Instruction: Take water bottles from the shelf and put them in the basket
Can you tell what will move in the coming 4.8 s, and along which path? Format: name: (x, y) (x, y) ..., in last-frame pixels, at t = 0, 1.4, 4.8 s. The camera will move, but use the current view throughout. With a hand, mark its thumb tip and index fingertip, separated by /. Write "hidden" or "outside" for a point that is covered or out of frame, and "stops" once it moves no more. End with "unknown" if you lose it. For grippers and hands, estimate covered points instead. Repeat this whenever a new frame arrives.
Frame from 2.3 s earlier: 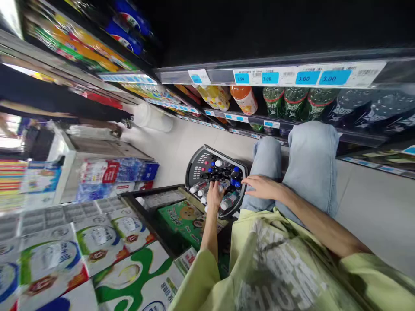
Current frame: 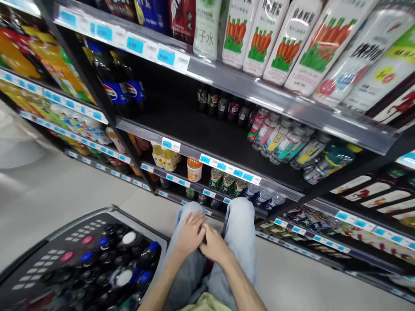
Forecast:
water bottle with green label: (288, 144) (287, 146) (210, 202)
left hand: (201, 227)/(208, 220) (196, 204)/(195, 203) unknown
right hand: (201, 244)/(194, 233) (274, 151)/(291, 146) (218, 191)/(201, 201)

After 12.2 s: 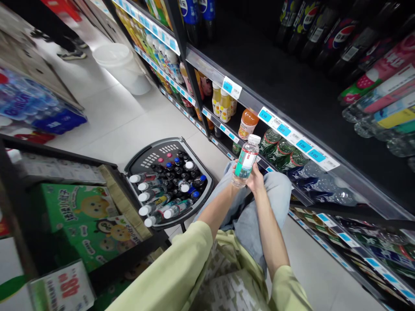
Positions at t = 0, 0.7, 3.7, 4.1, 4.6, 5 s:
water bottle with green label: (246, 161) (247, 160) (250, 165) (233, 179) (228, 194) (228, 207)
left hand: (255, 159)/(246, 160) (254, 160)/(244, 159) (249, 184)/(245, 178) (232, 199)/(221, 185) (224, 214)/(224, 213) (207, 202)/(207, 201)
right hand: (250, 161)/(244, 153) (250, 159)/(245, 152) (248, 168)/(247, 153) (225, 182)/(231, 166) (228, 187)/(225, 168) (211, 207)/(211, 191)

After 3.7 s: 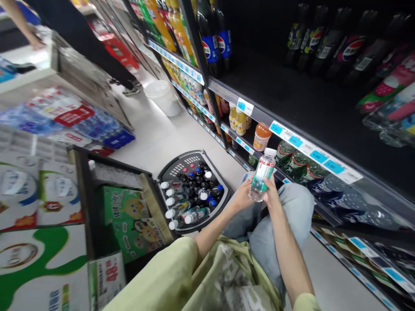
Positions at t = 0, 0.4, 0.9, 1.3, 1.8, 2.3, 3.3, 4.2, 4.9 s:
water bottle with green label: (263, 175) (247, 188) (241, 202) (241, 215) (225, 213) (191, 204) (197, 214) (206, 211) (201, 206)
left hand: (264, 194)/(260, 188) (247, 209)/(237, 194) (238, 222)/(239, 222) (222, 208)/(223, 208) (226, 207)/(218, 207) (185, 195)/(176, 200) (196, 209)/(191, 207) (213, 209)/(210, 204) (224, 210)/(224, 214)
right hand: (261, 178)/(261, 163) (239, 190)/(245, 175) (241, 195)/(239, 177) (226, 214)/(226, 198) (222, 229)/(217, 203) (239, 196)/(239, 191) stops

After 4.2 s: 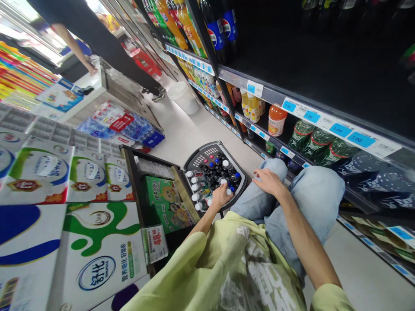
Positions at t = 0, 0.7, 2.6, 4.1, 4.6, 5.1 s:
water bottle with yellow label: hidden hidden outside outside outside (322, 161)
left hand: (231, 193)/(228, 189) (239, 193)/(240, 196) (282, 215)/(278, 216) unknown
right hand: (254, 180)/(253, 175) (254, 178)/(253, 174) (406, 113)/outside outside outside (290, 155)/(308, 149)

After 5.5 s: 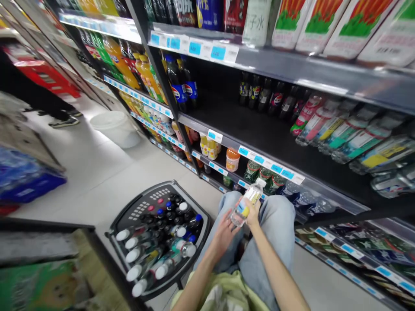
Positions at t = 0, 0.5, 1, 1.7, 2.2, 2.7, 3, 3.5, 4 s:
left hand: (230, 221)/(233, 210) (236, 225)/(237, 214) (244, 231)/(241, 220) stops
right hand: (243, 198)/(245, 198) (251, 189)/(238, 196) (253, 188)/(245, 190) stops

